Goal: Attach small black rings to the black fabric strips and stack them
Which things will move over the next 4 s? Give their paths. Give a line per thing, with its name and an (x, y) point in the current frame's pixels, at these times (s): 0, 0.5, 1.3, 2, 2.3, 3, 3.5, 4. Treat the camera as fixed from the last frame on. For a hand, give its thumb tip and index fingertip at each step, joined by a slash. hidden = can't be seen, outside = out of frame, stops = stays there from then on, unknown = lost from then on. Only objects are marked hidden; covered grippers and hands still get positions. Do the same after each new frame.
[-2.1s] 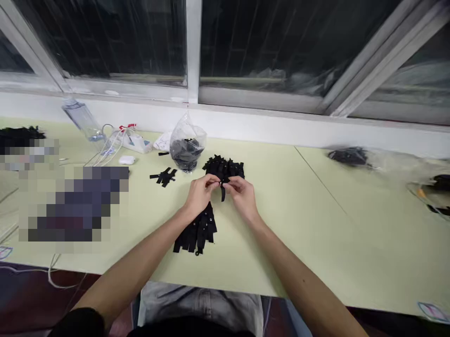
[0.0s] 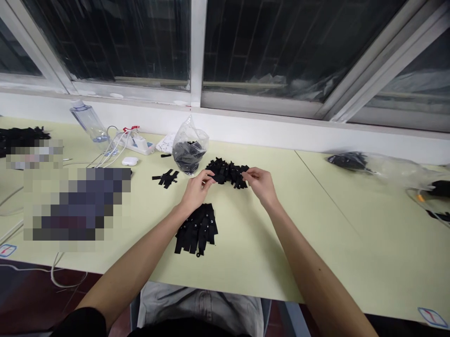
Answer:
black fabric strip: hidden hidden hidden (216, 195) (221, 194) (221, 195) (221, 196) (224, 188)
left hand: (214, 181)/(216, 177) (210, 180)/(212, 174) (211, 180)/(212, 176) (219, 184)/(221, 189) (225, 191)/(226, 193) (223, 189)/(225, 188) stops
right hand: (243, 173)/(244, 178) (230, 170)/(228, 172) (209, 213)/(210, 207) (223, 192)/(227, 193) (228, 187)/(232, 188) (228, 188)/(225, 186) (227, 189)/(228, 189) (226, 189)/(228, 190)

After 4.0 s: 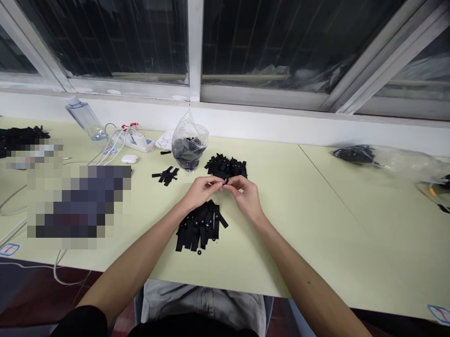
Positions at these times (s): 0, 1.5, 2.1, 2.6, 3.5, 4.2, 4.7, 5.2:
left hand: (223, 184)/(226, 184) (223, 188)/(227, 189) (221, 189)/(222, 194) (220, 186)/(223, 189) (219, 184)/(222, 186) (219, 186)/(217, 189) (221, 183)/(224, 181) (220, 181)/(221, 180)
right hand: (226, 185)/(228, 186) (225, 186)/(228, 188) (226, 189)/(227, 192) (227, 188)/(224, 192) (224, 190)/(223, 193) (225, 191)/(221, 193) (220, 190)/(218, 182) (225, 185)/(223, 183)

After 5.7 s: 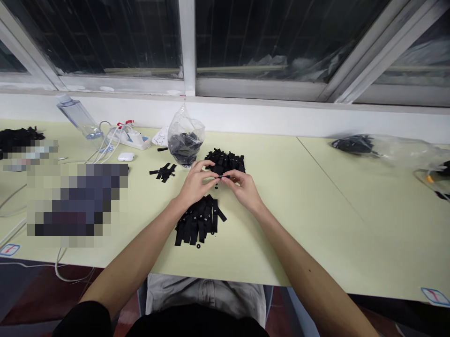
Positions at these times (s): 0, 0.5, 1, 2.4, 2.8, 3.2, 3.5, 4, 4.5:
left hand: (218, 179)/(221, 178) (222, 183)/(221, 185) (217, 181)/(219, 182) (213, 179)/(220, 168) (219, 181)/(222, 165) (222, 183)/(228, 167) stops
right hand: (223, 178)/(221, 178) (223, 178)/(222, 179) (228, 175)/(226, 177) (222, 181)/(219, 185) (227, 174)/(225, 174) (228, 175)/(228, 176) (228, 175)/(228, 174) stops

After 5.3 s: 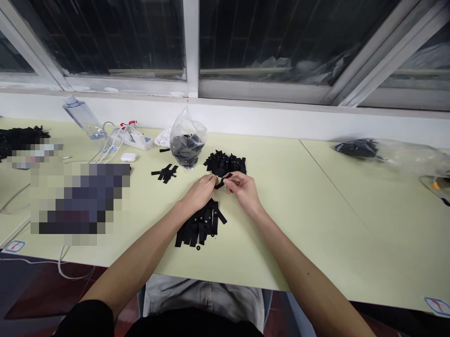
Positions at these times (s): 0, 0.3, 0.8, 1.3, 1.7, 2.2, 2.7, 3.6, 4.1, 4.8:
black fabric strip: (222, 182) (219, 185) (217, 186) (220, 183) (221, 183) (222, 181) (223, 182) (234, 161) hidden hidden
small black ring: hidden (214, 188) (217, 179) hidden hidden hidden hidden hidden hidden hidden
left hand: (213, 188)/(217, 188) (207, 186)/(216, 187) (218, 177)/(219, 177) (220, 179)/(222, 179) (220, 179)/(222, 179) (220, 180)/(223, 181) (221, 181)/(224, 180) (210, 170)/(212, 167) (207, 170)/(211, 167) (220, 177)/(224, 180)
right hand: (225, 180)/(225, 180) (220, 184)/(221, 183) (220, 186)/(220, 185) (225, 183)/(223, 182) (226, 183)/(223, 182) (228, 182)/(224, 181) (227, 181)/(224, 179) (235, 158)/(234, 159) (213, 201)/(214, 201) (228, 181)/(231, 185)

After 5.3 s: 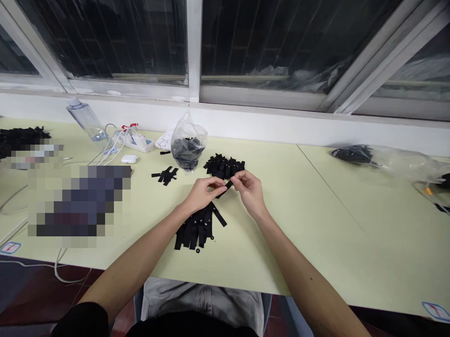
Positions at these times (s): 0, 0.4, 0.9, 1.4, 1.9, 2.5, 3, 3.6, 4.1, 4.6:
black fabric strip: (224, 189) (218, 180) (215, 182) (216, 182) (220, 183) (217, 189) (221, 187) (219, 185) (216, 187) (216, 196)
left hand: (227, 188)/(227, 187) (221, 181)/(222, 180) (221, 182)/(224, 181) (221, 184)/(225, 181) (220, 179)/(224, 180) (220, 185)/(225, 185) (220, 187)/(224, 190) (223, 184)/(225, 188) (219, 183)/(219, 184) (222, 191)/(224, 193)
right hand: (233, 178)/(235, 182) (235, 178)/(236, 180) (226, 183)/(224, 184) (227, 183)/(225, 184) (227, 183)/(227, 184) (225, 185)/(226, 186) (227, 187)/(226, 189) (229, 187)/(223, 189) (228, 187)/(225, 188) (227, 189)/(222, 190)

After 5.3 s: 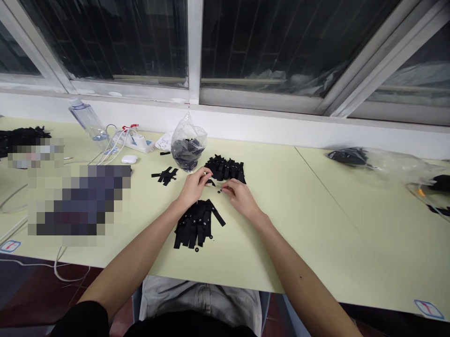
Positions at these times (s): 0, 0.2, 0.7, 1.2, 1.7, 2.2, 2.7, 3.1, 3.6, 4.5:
black fabric strip: (211, 182) (211, 180) (211, 185) (221, 184) (221, 185) (222, 186) (223, 185) (222, 185) stops
small black ring: (219, 191) (219, 191) (219, 191) (219, 191) (219, 191) hidden hidden hidden (213, 180) hidden
left hand: (212, 176)/(214, 177) (212, 176)/(212, 174) (215, 181)/(221, 174) (220, 189)/(229, 176) (221, 190)/(230, 177) (217, 182)/(223, 172) (221, 194)/(218, 195) (216, 191)/(215, 193) (215, 182)/(214, 184) (219, 182)/(223, 182)
right hand: (225, 189)/(220, 190) (224, 190)/(220, 191) (225, 186)/(222, 185) (226, 183)/(226, 183) (226, 182)/(228, 181) (228, 180)/(229, 179) (231, 178)/(233, 180) (229, 179)/(231, 181) (222, 184)/(224, 182) (226, 184)/(223, 184)

